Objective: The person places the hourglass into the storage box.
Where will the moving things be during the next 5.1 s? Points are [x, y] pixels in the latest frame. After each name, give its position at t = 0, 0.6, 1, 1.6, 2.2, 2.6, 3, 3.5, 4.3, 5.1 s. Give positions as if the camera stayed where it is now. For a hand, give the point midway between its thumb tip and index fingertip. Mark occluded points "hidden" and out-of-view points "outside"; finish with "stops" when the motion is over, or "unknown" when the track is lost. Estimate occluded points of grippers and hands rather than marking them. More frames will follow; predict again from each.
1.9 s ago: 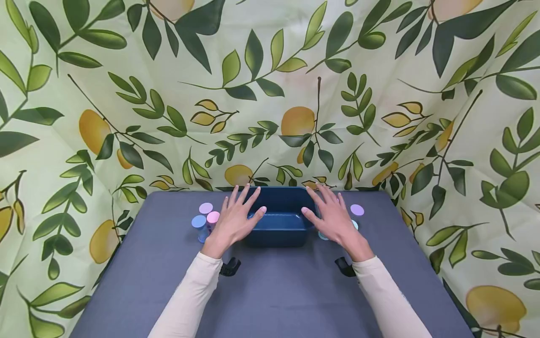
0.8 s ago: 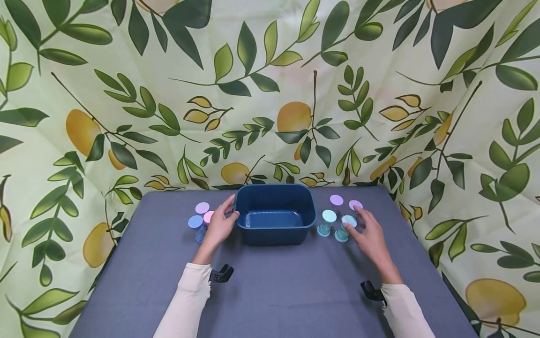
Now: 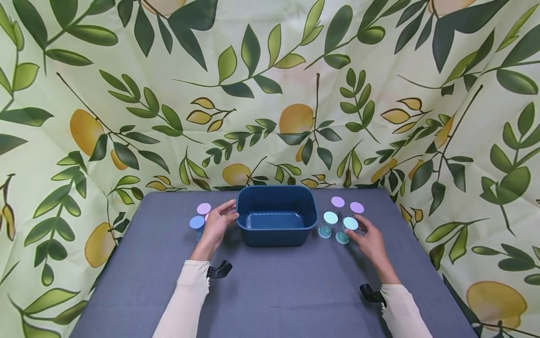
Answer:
mint green hourglass: [346, 230] [346, 233] [350, 230] [350, 219] [330, 205] [316, 200] [299, 195] [284, 193] [267, 196] [262, 200]
right hand: [355, 224] [354, 228] [358, 224] [357, 212] [337, 198] [323, 192] [304, 187] [287, 186] [268, 189] [262, 193]

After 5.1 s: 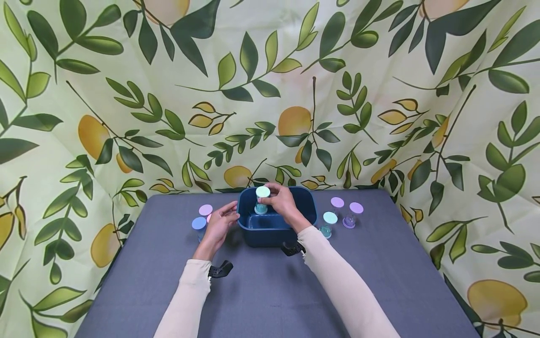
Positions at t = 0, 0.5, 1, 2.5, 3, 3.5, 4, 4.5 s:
mint green hourglass: [262, 200] [259, 203] [258, 206] [256, 213] stops
right hand: [262, 194] [259, 198] [256, 202] [256, 209] [261, 206] [266, 199] [279, 198] [298, 198]

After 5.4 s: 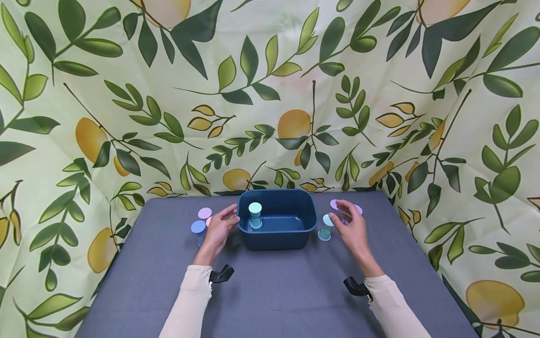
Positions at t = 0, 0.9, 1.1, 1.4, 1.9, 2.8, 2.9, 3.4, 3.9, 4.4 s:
mint green hourglass: [327, 227] [327, 227] [327, 227] [326, 227] [327, 228] [330, 225] [330, 224] [331, 218] [330, 213] [324, 208]
right hand: [337, 209] [335, 221] [335, 222] [334, 222] [333, 223] [336, 219] [337, 218] [337, 212] [337, 206] [330, 201]

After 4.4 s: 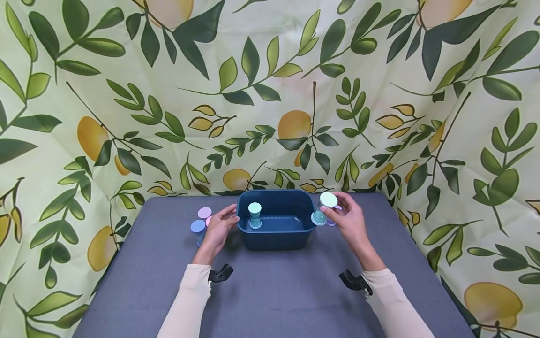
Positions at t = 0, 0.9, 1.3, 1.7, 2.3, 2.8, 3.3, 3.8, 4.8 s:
mint green hourglass: [323, 208] [304, 200] [296, 196] [286, 196] [278, 200] [275, 204] [273, 208] [272, 211] [273, 216]
right hand: [329, 202] [309, 193] [300, 187] [289, 188] [280, 193] [277, 197] [275, 203] [275, 206] [273, 212]

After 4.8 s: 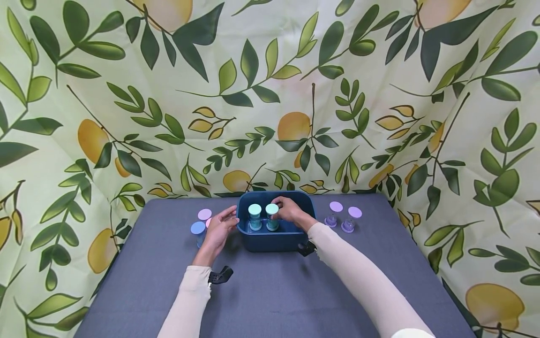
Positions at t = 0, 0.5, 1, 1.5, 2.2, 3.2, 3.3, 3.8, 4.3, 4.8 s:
right hand: [273, 213] [273, 213] [275, 212] [277, 208] [288, 203] [326, 198] [330, 197] [352, 196] [363, 202] [365, 208]

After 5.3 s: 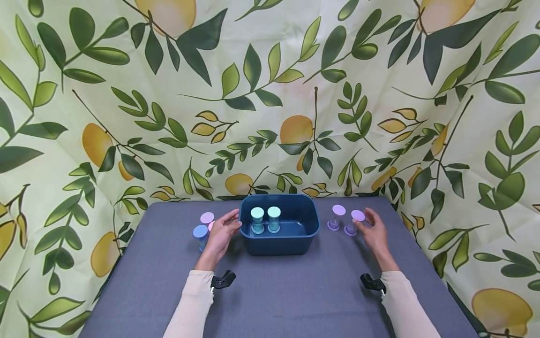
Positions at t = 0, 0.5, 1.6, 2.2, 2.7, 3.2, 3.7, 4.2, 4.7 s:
purple hourglass: [354, 223] [354, 223] [355, 228] [358, 223] [356, 215] [350, 209] [340, 204] [326, 201] [314, 200]
right hand: [366, 217] [363, 218] [364, 221] [368, 214] [365, 205] [358, 198] [347, 194] [331, 192] [317, 192]

